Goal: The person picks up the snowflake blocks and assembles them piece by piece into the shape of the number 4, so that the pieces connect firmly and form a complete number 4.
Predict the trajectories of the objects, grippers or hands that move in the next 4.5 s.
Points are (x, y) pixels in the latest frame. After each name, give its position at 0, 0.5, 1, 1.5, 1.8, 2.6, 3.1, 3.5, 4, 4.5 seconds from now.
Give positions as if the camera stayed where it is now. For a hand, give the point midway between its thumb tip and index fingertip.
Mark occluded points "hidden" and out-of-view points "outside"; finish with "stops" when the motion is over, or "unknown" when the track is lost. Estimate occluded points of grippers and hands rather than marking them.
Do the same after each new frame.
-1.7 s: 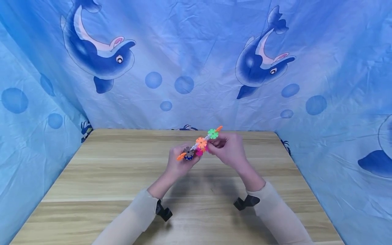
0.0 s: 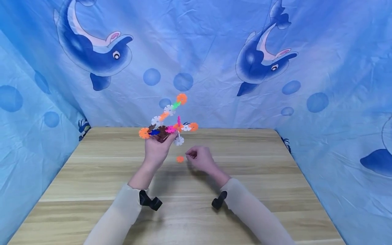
multicolored snowflake block assembly: (167, 123) (169, 124) (170, 125) (176, 127) (178, 128) (192, 136) (195, 139) (198, 139) stops
pink snowflake block: (179, 120) (181, 120) (182, 122) (188, 125) (190, 126) (205, 136) (207, 139) (209, 142) stops
orange snowflake block: (180, 159) (179, 160) (181, 163) (186, 163) (199, 159) (221, 130) (216, 133) (213, 136) stops
left hand: (170, 131) (171, 132) (173, 134) (179, 136) (181, 136) (194, 146) (196, 147) (199, 148) stops
right hand: (182, 156) (175, 162) (177, 164) (180, 166) (193, 160) (219, 128) (213, 131) (212, 134) (210, 136) (208, 136)

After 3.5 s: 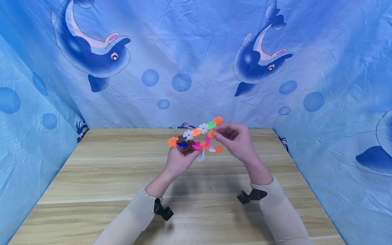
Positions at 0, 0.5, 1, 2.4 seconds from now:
multicolored snowflake block assembly: (196, 139) (197, 139) (197, 139) (201, 145)
left hand: (197, 147) (199, 146) (198, 146) (188, 148)
right hand: (210, 133) (208, 136) (206, 136) (211, 151)

